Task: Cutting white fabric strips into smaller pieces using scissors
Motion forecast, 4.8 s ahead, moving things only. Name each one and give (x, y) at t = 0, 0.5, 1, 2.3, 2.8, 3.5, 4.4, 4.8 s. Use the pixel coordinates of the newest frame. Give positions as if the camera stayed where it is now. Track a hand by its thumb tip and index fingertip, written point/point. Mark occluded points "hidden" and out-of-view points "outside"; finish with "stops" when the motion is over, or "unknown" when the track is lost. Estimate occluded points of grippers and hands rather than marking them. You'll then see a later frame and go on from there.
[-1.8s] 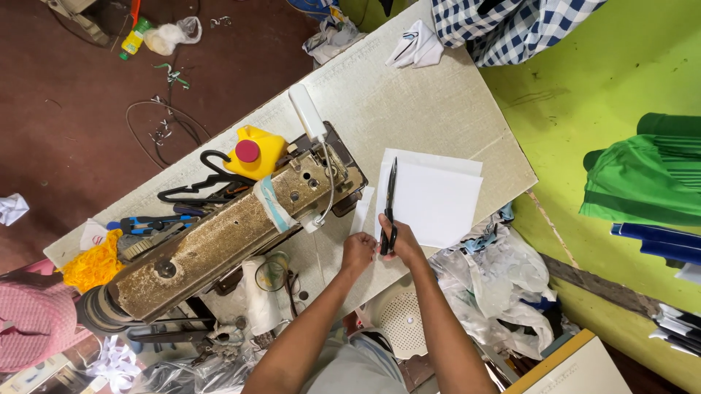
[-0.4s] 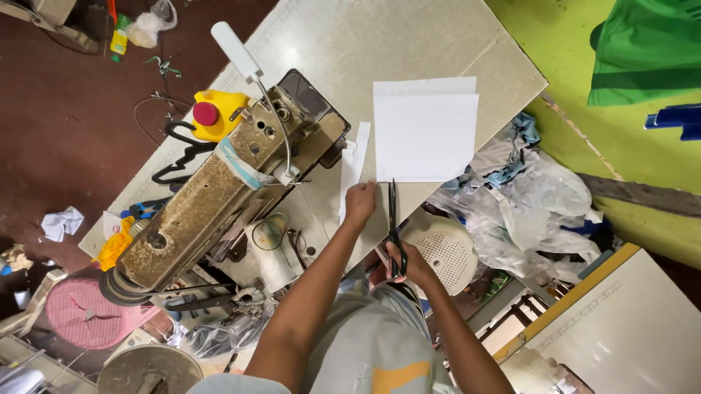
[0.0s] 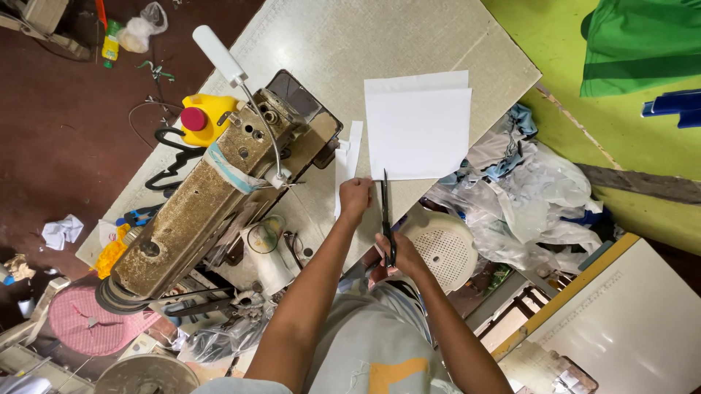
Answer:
black scissors: (387, 224) (386, 218) (385, 217) (380, 188) (378, 175) (377, 162) (374, 145) (372, 140)
right hand: (376, 233)/(381, 248) (372, 230)/(382, 243) (372, 229)/(380, 245) (365, 197)/(375, 215) (361, 183)/(373, 203) (362, 169)/(373, 189) (358, 152)/(372, 177) (358, 145)/(371, 172)

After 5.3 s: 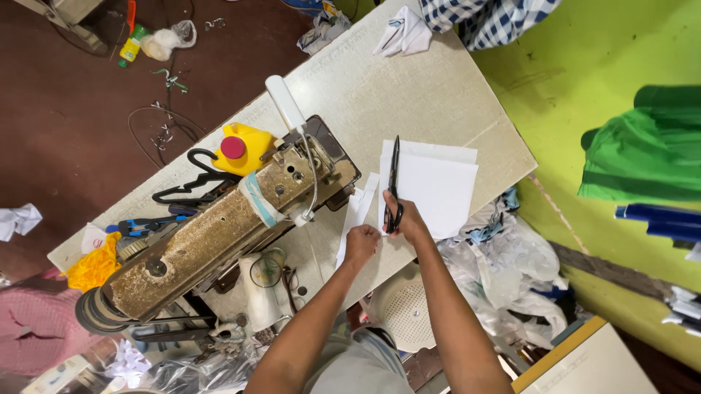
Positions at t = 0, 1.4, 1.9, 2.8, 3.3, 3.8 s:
black scissors: (393, 188) outside outside (365, 364) (354, 349) (363, 352)
left hand: (377, 234)/(379, 237) outside outside outside stops
right hand: (384, 191)/(385, 216) outside unknown

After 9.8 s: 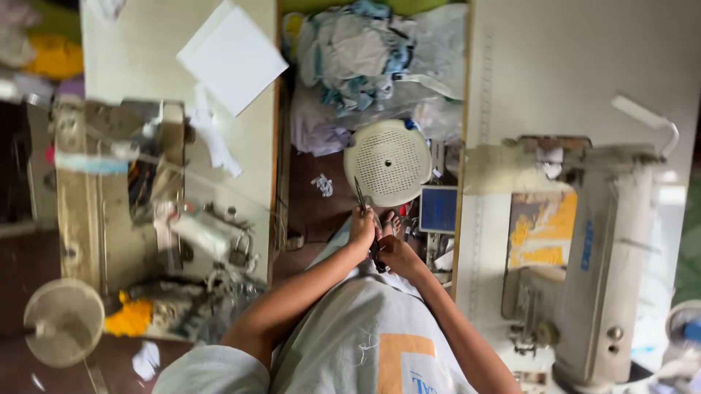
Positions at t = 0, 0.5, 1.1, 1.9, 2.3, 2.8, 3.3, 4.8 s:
black scissors: (369, 228) (324, 177) (247, 121) (239, 115) (242, 116) (220, 102) (222, 104) (204, 85)
left hand: (369, 208)/(371, 210) (290, 170)/(289, 166) (228, 110)/(241, 116) (230, 106)/(236, 108) (231, 107)/(237, 109) (234, 107)/(239, 109) stops
right hand: (373, 254)/(377, 247) (320, 190)/(334, 195) (245, 130)/(261, 141) (229, 129)/(253, 136) (233, 131)/(256, 138) (208, 118)/(235, 128) (216, 119)/(234, 126) (198, 96)/(218, 107)

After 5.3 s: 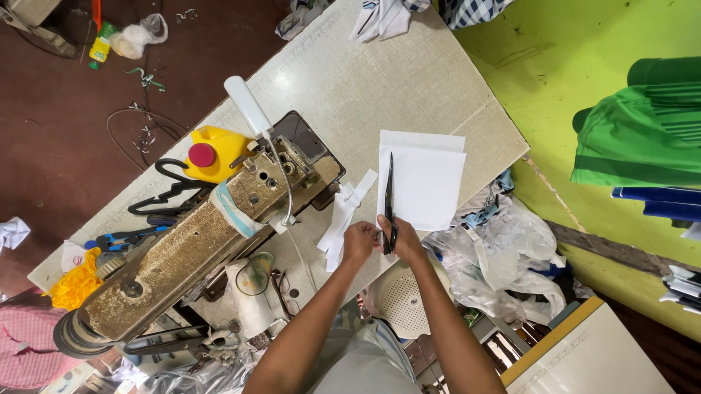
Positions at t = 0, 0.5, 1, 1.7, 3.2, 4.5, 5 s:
black scissors: (389, 208) (390, 196) (388, 197) (388, 183) (395, 265) (395, 249) (396, 237)
right hand: (376, 214)/(382, 236) (375, 203)/(382, 225) (375, 204)/(381, 226) (378, 186)/(381, 213) (384, 277)/(390, 290) (382, 260)/(387, 276) (385, 244)/(388, 264)

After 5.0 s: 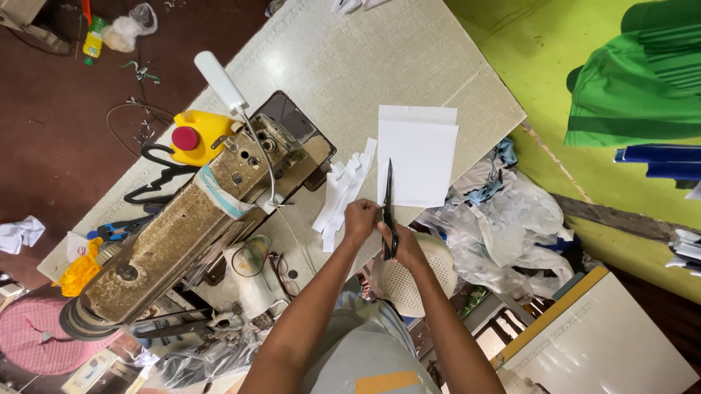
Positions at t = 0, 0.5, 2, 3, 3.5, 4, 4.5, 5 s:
black scissors: (389, 213) (388, 200) (388, 164) (395, 212) (393, 255) (393, 246) stops
narrow white fabric strip: hidden hidden (381, 158) (352, 177) (344, 194) stops
left hand: (376, 206)/(378, 209) (376, 206)/(378, 210) (376, 207)/(379, 210) (327, 218)/(330, 219) (375, 205)/(379, 218) (381, 203)/(382, 207) stops
right hand: (377, 221)/(382, 241) (377, 207)/(383, 230) (373, 168)/(381, 196) (391, 226)/(389, 243) (387, 269)/(386, 283) (384, 257)/(388, 274) stops

